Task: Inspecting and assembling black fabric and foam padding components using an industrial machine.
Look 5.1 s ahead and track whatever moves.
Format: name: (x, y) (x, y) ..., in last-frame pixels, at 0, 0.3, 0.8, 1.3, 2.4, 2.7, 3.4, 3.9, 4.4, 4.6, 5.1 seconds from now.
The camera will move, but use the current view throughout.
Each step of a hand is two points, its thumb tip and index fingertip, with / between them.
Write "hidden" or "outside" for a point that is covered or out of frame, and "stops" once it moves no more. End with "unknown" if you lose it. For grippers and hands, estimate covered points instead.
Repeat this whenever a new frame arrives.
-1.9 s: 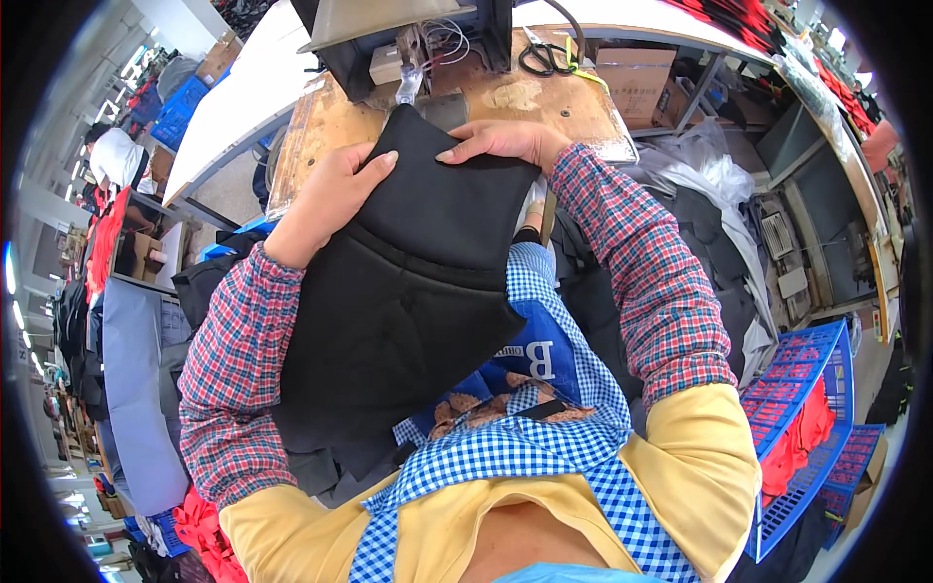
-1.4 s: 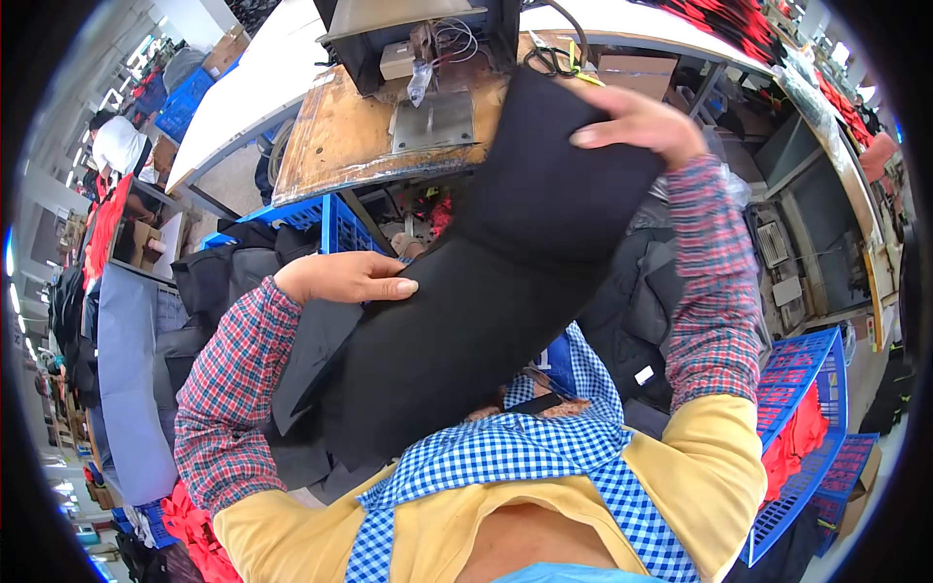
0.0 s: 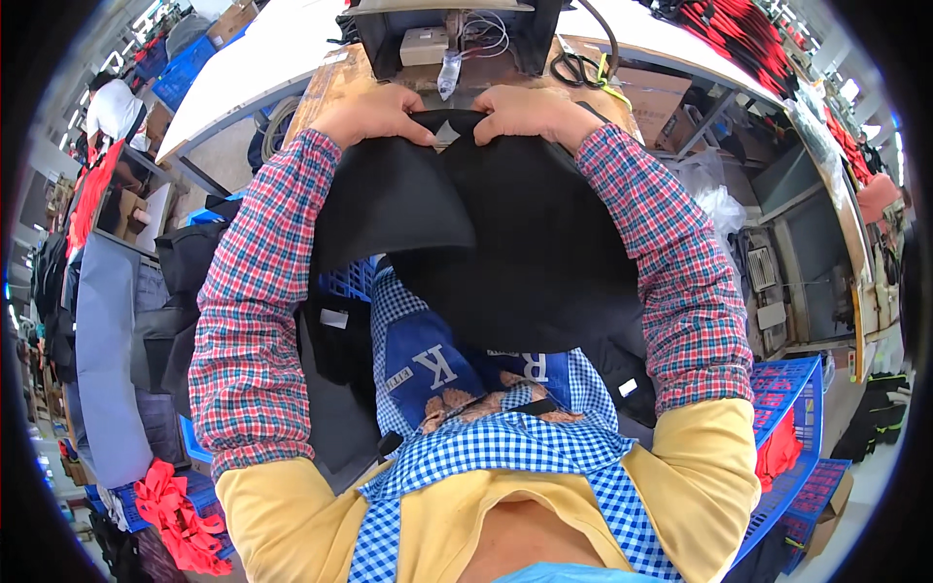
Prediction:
black padded fabric panel: (382, 211) (386, 186) (392, 167) (310, 212) (377, 236) (377, 236) (377, 236) (377, 236) (377, 236) (377, 236) hidden
black padded fabric panel: (532, 240) (530, 232) (522, 226) (602, 185) (574, 368) (564, 284) (515, 215) (513, 209) (529, 196) (637, 207) (524, 297)
left hand: (430, 142)/(418, 130) (432, 126)/(422, 113) (430, 109)/(422, 98) (329, 94)/(319, 91) (590, 310)/(563, 299) (461, 190)/(459, 208) (429, 102)/(427, 116) (426, 90)/(427, 105) (371, 77)/(377, 89) (352, 109)/(359, 122) (524, 196)/(519, 172)
right hand: (477, 141)/(474, 131) (475, 124)/(472, 116) (474, 112)/(472, 102) (622, 72)/(628, 59) (612, 337)/(617, 292) (539, 226)/(544, 198) (491, 125)/(487, 109) (489, 122)/(485, 106) (525, 100)/(513, 72) (660, 107)/(652, 89) (534, 291)/(520, 274)

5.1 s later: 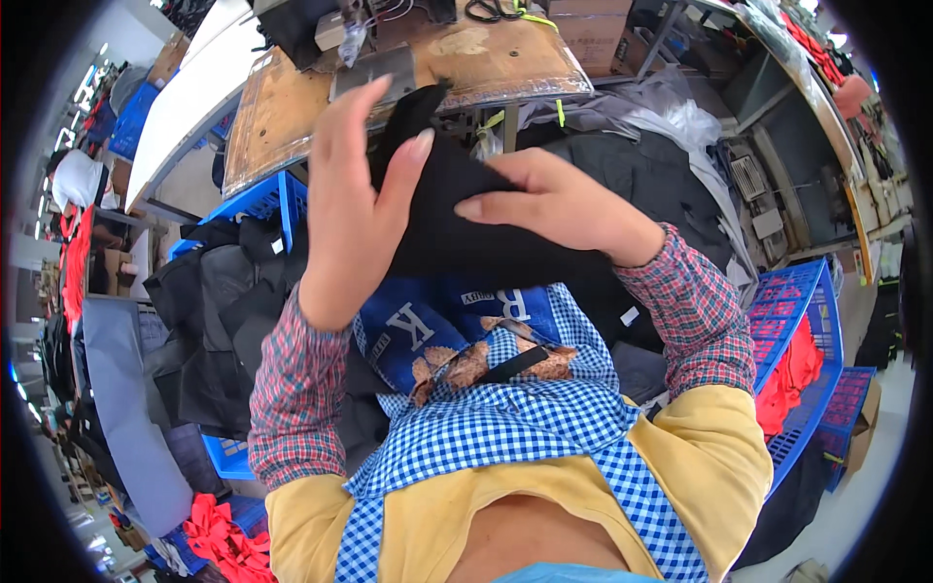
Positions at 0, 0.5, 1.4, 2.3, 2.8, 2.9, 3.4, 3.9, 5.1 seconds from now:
black padded fabric panel: (459, 233) (413, 294) (309, 175) (313, 176) (293, 212) (298, 215) (305, 209) (346, 218) (337, 242)
black binding strip: hidden hidden (425, 104) (405, 87) (497, 85) (515, 104) (527, 151) hidden hidden
left hand: (416, 130)/(410, 110) (423, 222)/(398, 195) (333, 98)/(331, 96) (335, 92)/(328, 91) (304, 110)/(309, 106) (318, 103)/(321, 100) (325, 101)/(325, 101) (342, 114)/(336, 100) (633, 240)/(569, 177)
right hand: (464, 225)/(453, 212) (449, 153)/(452, 108) (370, 58)/(373, 65) (370, 43)/(373, 53) (456, 20)/(457, 32) (477, 42)/(475, 57) (468, 97)/(474, 109) (440, 83)/(447, 89) (696, 153)/(706, 128)

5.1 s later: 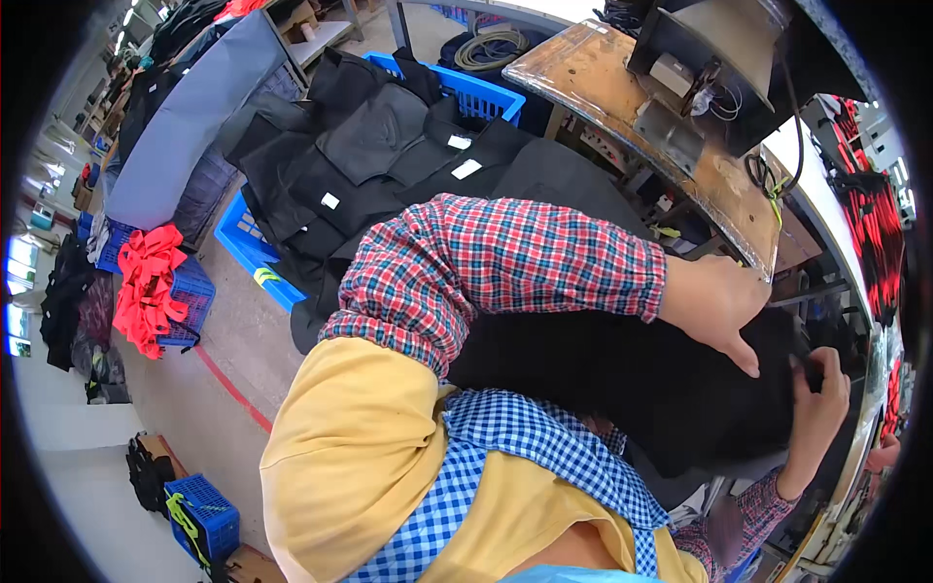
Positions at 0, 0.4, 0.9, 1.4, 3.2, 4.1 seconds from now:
black padded fabric panel: (627, 386) (605, 391) (586, 342) (580, 338) (580, 131) (554, 125)
black padded fabric panel: hidden hidden (746, 334) (736, 321) (701, 216) (718, 227)
left hand: (745, 376)/(738, 308) (706, 395)/(706, 354) (666, 344)/(668, 300) (665, 347)/(667, 309) (644, 121)/(639, 114) (624, 84)/(627, 72)
right hand: (799, 367)/(817, 358) (725, 415)/(734, 403) (703, 341)/(710, 324) (659, 339)/(690, 300) (720, 139)/(721, 146) (759, 151)/(761, 153)

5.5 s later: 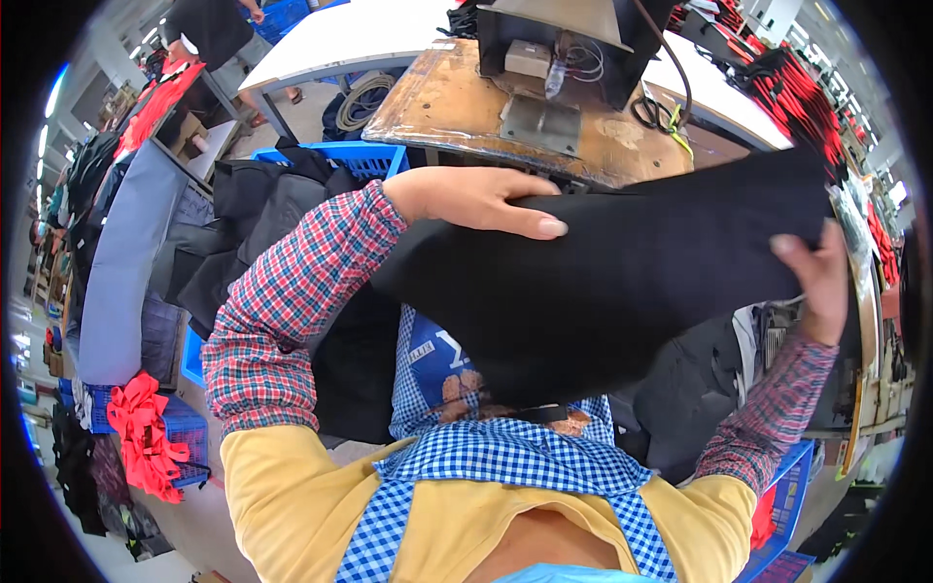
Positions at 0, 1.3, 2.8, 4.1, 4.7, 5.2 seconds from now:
black padded fabric panel: (598, 277) (664, 371) (453, 204) (486, 153) (369, 326) hidden
black padded fabric panel: hidden hidden (626, 235) (613, 192) (519, 218) (645, 325)
left hand: (558, 239)/(544, 219) (678, 300)/(670, 303) (522, 157)/(506, 124) (515, 113)/(498, 89) (551, 159)/(524, 132) (585, 315)/(547, 297)
right hand: (772, 235)/(774, 203) (704, 312)/(688, 285) (589, 128)/(598, 136) (595, 98)/(601, 106) (600, 194)/(593, 172) (805, 259)/(804, 222)

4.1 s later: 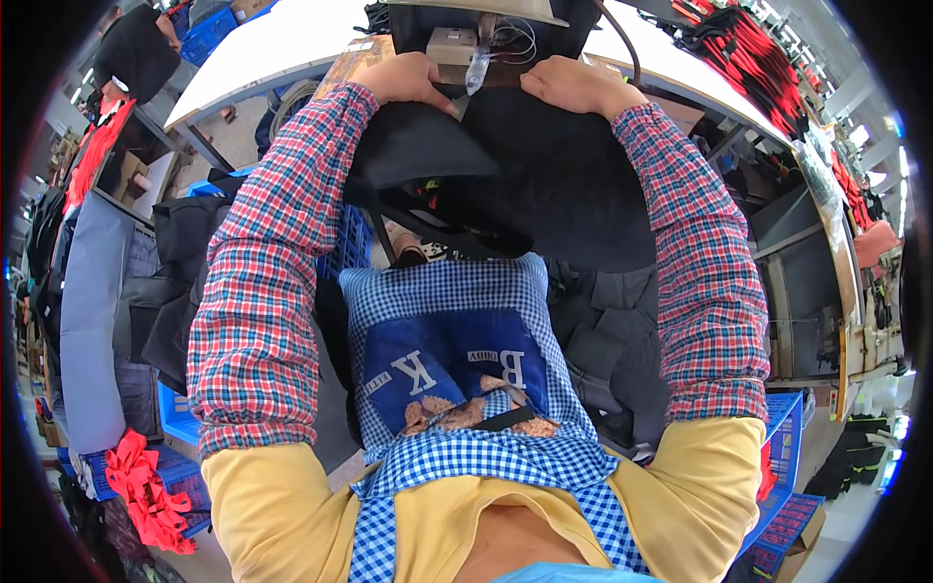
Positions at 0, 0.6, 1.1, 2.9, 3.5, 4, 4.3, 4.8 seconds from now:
black padded fabric panel: (415, 160) (312, 383) hidden hidden hidden hidden hidden hidden
black padded fabric panel: (561, 182) (452, 237) (606, 341) (538, 416) (540, 414) (504, 392) (482, 403) (387, 276)
black padded fabric panel: hidden hidden hidden hidden hidden hidden (610, 387) (563, 301)
left hand: (443, 110)/(424, 85) (479, 169)/(449, 137) (535, 348)/(494, 324) (631, 372)/(601, 341) (645, 361)/(623, 333) (580, 381)/(587, 333) (557, 393)/(567, 344) (464, 223)/(445, 187)
right hand: (532, 82)/(540, 89) (542, 201)/(534, 172) (786, 251)/(783, 206) (646, 343)/(666, 330) (707, 333)/(720, 328) (647, 361)/(629, 344) (571, 329)/(564, 334) (514, 215)/(527, 177)

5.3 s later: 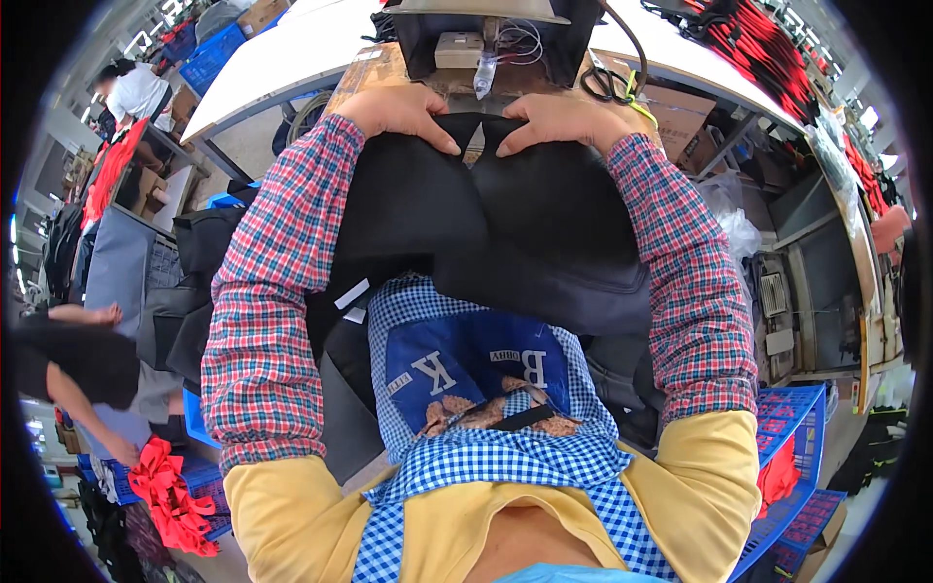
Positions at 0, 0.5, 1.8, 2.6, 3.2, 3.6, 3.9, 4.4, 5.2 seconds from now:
black padded fabric panel: (401, 211) (410, 191) (316, 289) (309, 338) (305, 383) (305, 383) (305, 383) (305, 383) hidden
black padded fabric panel: (554, 233) (560, 217) (686, 312) (518, 362) (625, 400) (586, 410) (566, 408) (552, 425) (471, 393)
left hand: (448, 149)/(442, 131) (447, 131)/(441, 114) (321, 199)/(314, 192) (458, 328)/(468, 282) (588, 331)/(581, 309) (592, 347)/(583, 327) (649, 336)/(637, 317) (634, 383)/(615, 382) (530, 334)/(510, 279)
right hand: (501, 154)/(510, 144) (500, 130)/(502, 117) (693, 140)/(700, 126) (718, 288)/(717, 213) (846, 293)/(845, 260) (696, 356)/(705, 289) (649, 343)/(621, 284) (784, 355)/(767, 294) (625, 270)/(631, 254)

